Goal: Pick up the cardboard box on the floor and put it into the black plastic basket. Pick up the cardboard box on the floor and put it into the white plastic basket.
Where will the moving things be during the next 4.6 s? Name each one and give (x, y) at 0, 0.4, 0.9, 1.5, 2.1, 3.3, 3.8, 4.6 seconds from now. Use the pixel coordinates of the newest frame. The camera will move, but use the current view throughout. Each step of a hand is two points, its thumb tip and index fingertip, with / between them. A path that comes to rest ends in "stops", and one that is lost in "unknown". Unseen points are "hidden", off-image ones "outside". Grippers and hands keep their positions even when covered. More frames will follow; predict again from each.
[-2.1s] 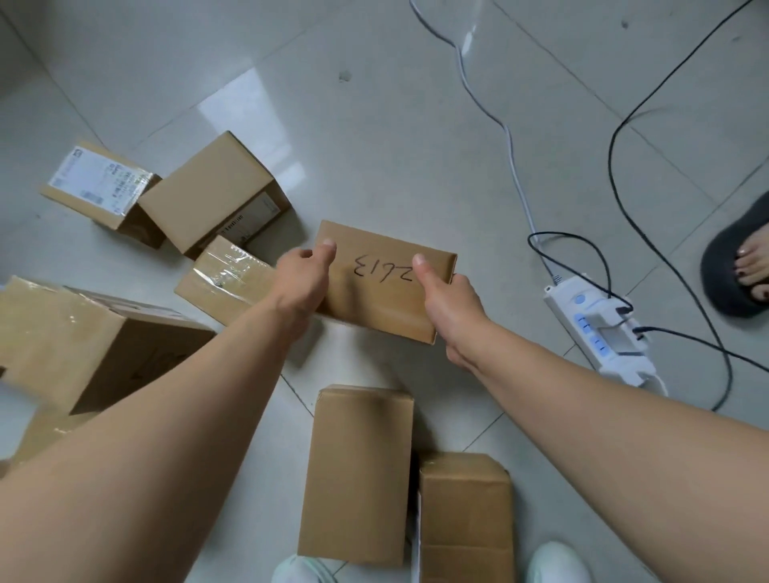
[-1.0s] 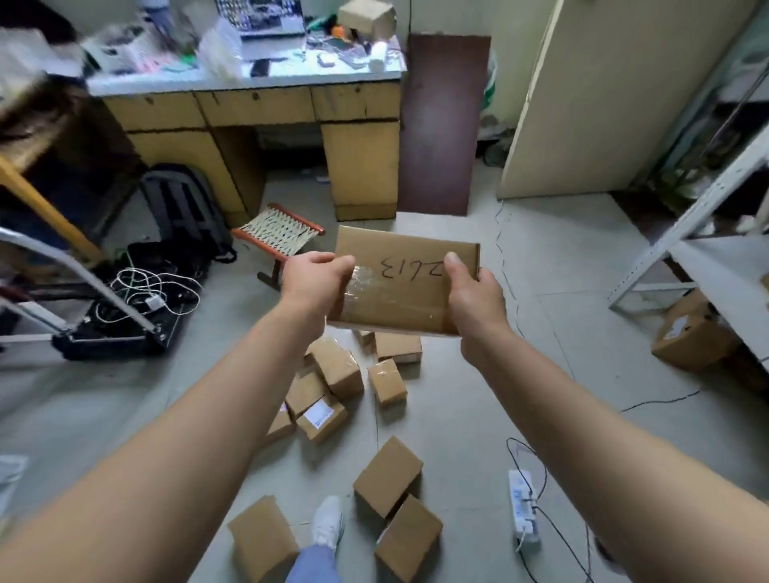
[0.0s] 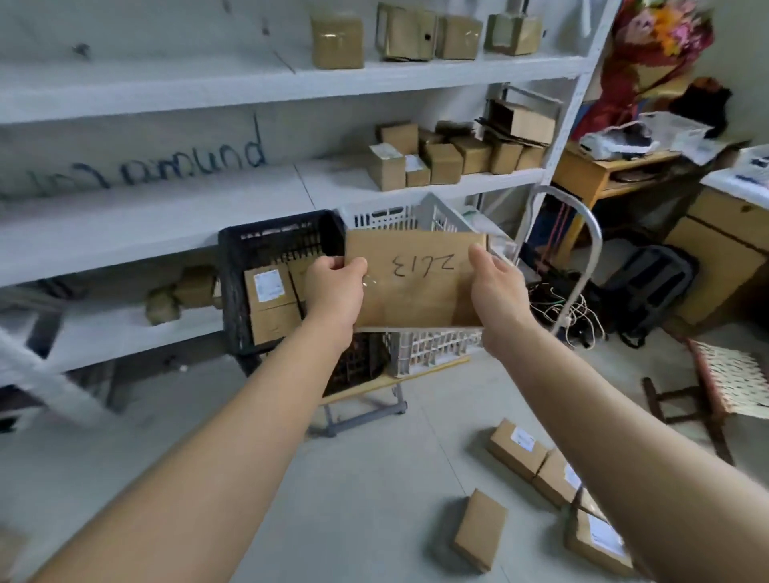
cardboard box marked 2613: (415, 279) (283, 232) (295, 215) (307, 256) (313, 273) stops
left hand: (359, 258)/(358, 259) (264, 246)/(259, 248) (264, 252)/(239, 254) (303, 308)/(298, 312) (313, 320)/(308, 330) (295, 296)/(298, 292) (290, 176)/(291, 183) (425, 157)/(443, 181)
right hand: (478, 246)/(463, 258) (354, 222)/(352, 237) (326, 214)/(330, 228) (310, 269)/(313, 269) (320, 291)/(322, 276) (314, 280)/(324, 281) (307, 171)/(302, 185) (480, 178)/(462, 190)

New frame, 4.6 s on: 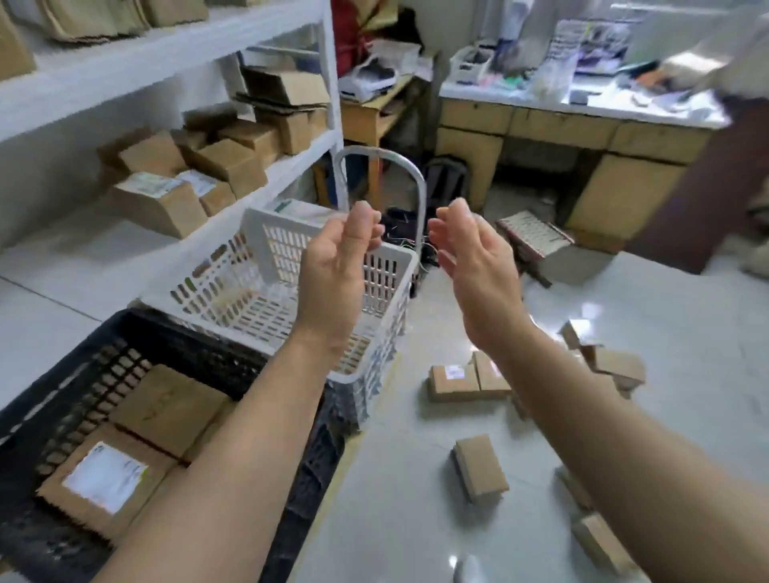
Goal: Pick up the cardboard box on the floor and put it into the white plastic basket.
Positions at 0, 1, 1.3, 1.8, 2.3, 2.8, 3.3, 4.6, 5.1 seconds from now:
cardboard box with white and yellow label: (574, 487) (574, 487) (574, 487) (574, 487) (574, 487) (582, 481) (579, 461) (520, 243) (467, 273)
left hand: (360, 206)/(387, 223) outside outside (758, 322)/(768, 339) (640, 416)/(645, 428) (588, 460)/(580, 472) (582, 427)/(589, 442) (548, 215)/(556, 224) (533, 260)/(518, 276)
right hand: (451, 201)/(426, 225) outside outside outside (683, 409)/(673, 416) (625, 451)/(634, 453) (622, 427)/(629, 440) (679, 194)/(660, 218) (663, 182)/(636, 221)

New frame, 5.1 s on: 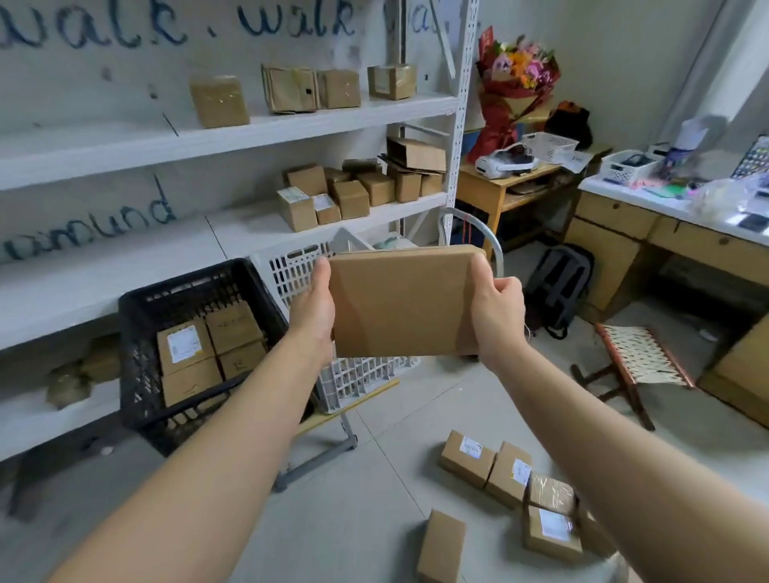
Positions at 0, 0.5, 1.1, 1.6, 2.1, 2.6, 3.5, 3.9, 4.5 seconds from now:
cardboard box with white and yellow label: (404, 302) (368, 321) (272, 290) (276, 254) (316, 232) (322, 267) (301, 293) stops
left hand: (324, 255)/(344, 275) (288, 290)/(293, 310) (209, 289)/(215, 282) (227, 247)/(232, 246) (274, 227)/(278, 224) (294, 259)/(292, 257) (289, 285)/(288, 281) (293, 285)/(292, 298) (289, 249)/(290, 257)
right hand: (483, 254)/(479, 285) (443, 261)/(432, 290) (327, 246)/(342, 270) (322, 228)/(329, 242) (346, 212)/(360, 220) (348, 256)/(360, 267) (317, 300)/(323, 304) (320, 299)/(323, 300) (309, 261)/(311, 269)

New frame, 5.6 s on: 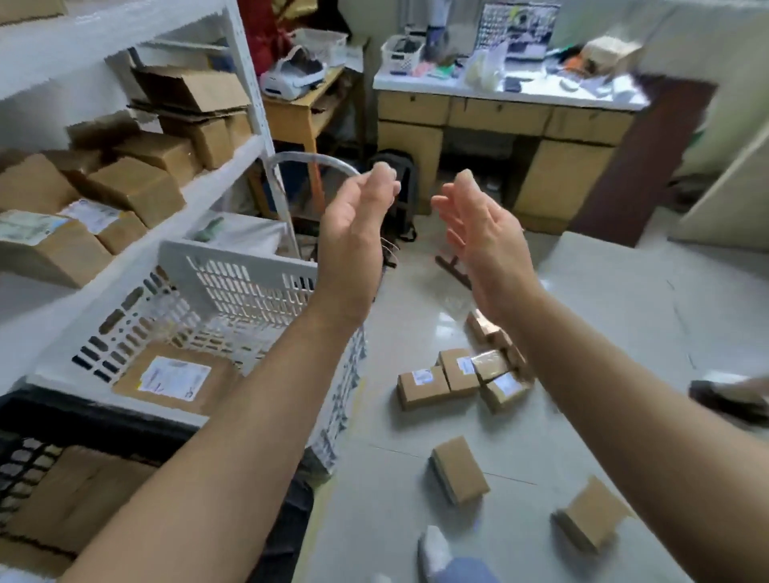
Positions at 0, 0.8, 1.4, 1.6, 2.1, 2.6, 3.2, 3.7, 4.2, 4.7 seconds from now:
creased cardboard box with long side label: (592, 513) (592, 513) (592, 513) (592, 513) (592, 513) (597, 513) (597, 483) (656, 393) (653, 394) (470, 413)
left hand: (383, 166)/(404, 175) outside outside (740, 374)/(747, 391) (632, 445)/(640, 460) (574, 496)/(578, 512) (576, 460)/(572, 472) (640, 370)/(627, 382) (642, 385)/(625, 398) (399, 447)/(408, 447)
right hand: (454, 168)/(429, 195) outside outside outside (678, 439)/(668, 445) (608, 474)/(610, 481) (620, 451)/(622, 467) (714, 355)/(693, 367) (752, 327)/(697, 343) (549, 327)/(542, 359)

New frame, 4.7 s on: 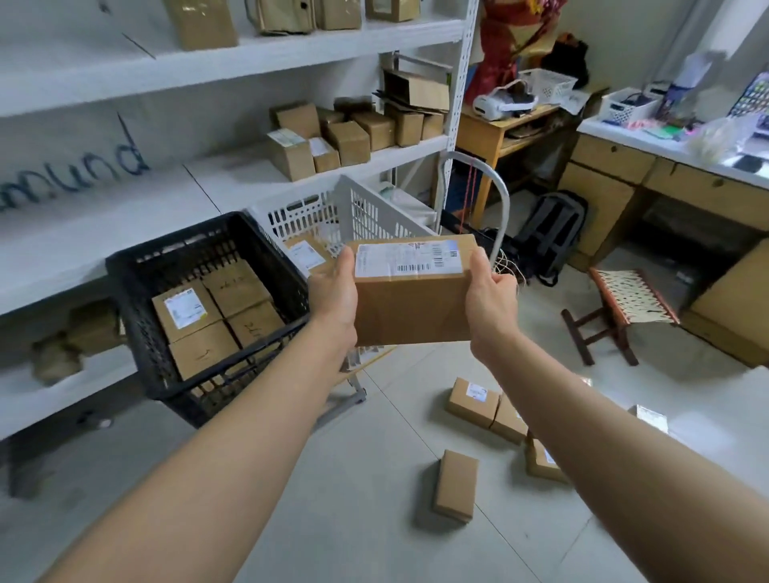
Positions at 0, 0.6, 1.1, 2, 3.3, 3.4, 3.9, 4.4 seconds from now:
creased cardboard box with long side label: (411, 290) (345, 233) (343, 219) (345, 226) (340, 248) stops
left hand: (346, 244)/(359, 270) (287, 195)/(303, 207) (297, 195)/(298, 188) (309, 202)/(311, 195) (318, 211)/(315, 214) (318, 200)/(321, 198) (326, 123)/(332, 131) (396, 102)/(407, 118)
right hand: (479, 249)/(473, 280) (393, 173)/(373, 205) (374, 170)/(375, 191) (362, 197)/(380, 211) (350, 214)/(347, 215) (347, 201)/(345, 206) (351, 129)/(348, 138) (430, 122)/(425, 138)

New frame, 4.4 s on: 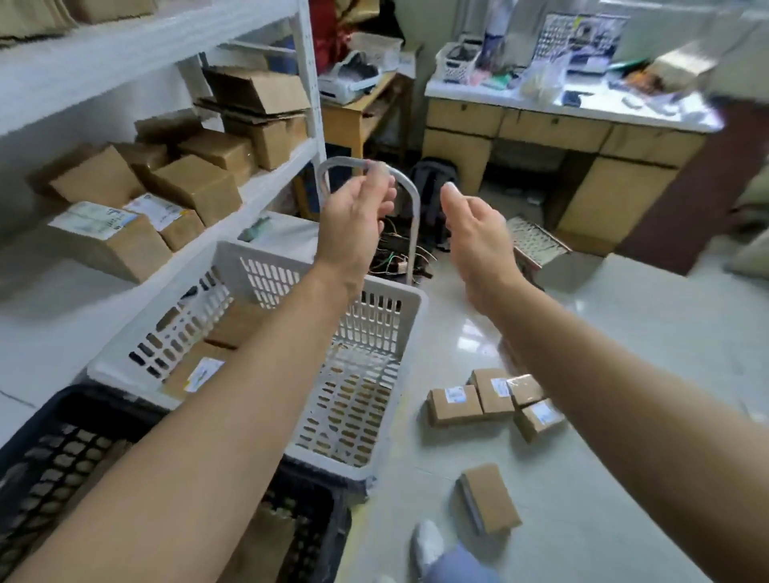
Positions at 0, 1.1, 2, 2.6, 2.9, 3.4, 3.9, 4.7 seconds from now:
cardboard box with white and blue barcode label: (454, 404) (454, 404) (454, 404) (454, 404) (454, 404) (458, 400) (455, 396) (521, 286)
left hand: (378, 162)/(401, 182) (760, 281)/(768, 302) (519, 273)/(528, 285) (492, 317)/(501, 325) (461, 355)/(468, 364) (441, 393)/(438, 402) (437, 385)/(437, 395) (483, 266)/(485, 285)
right hand: (448, 181)/(431, 202) outside (567, 279)/(556, 301) (538, 316)/(534, 334) (502, 352)/(501, 369) (471, 386)/(471, 398) (469, 382)/(472, 392) (557, 253)/(548, 275)

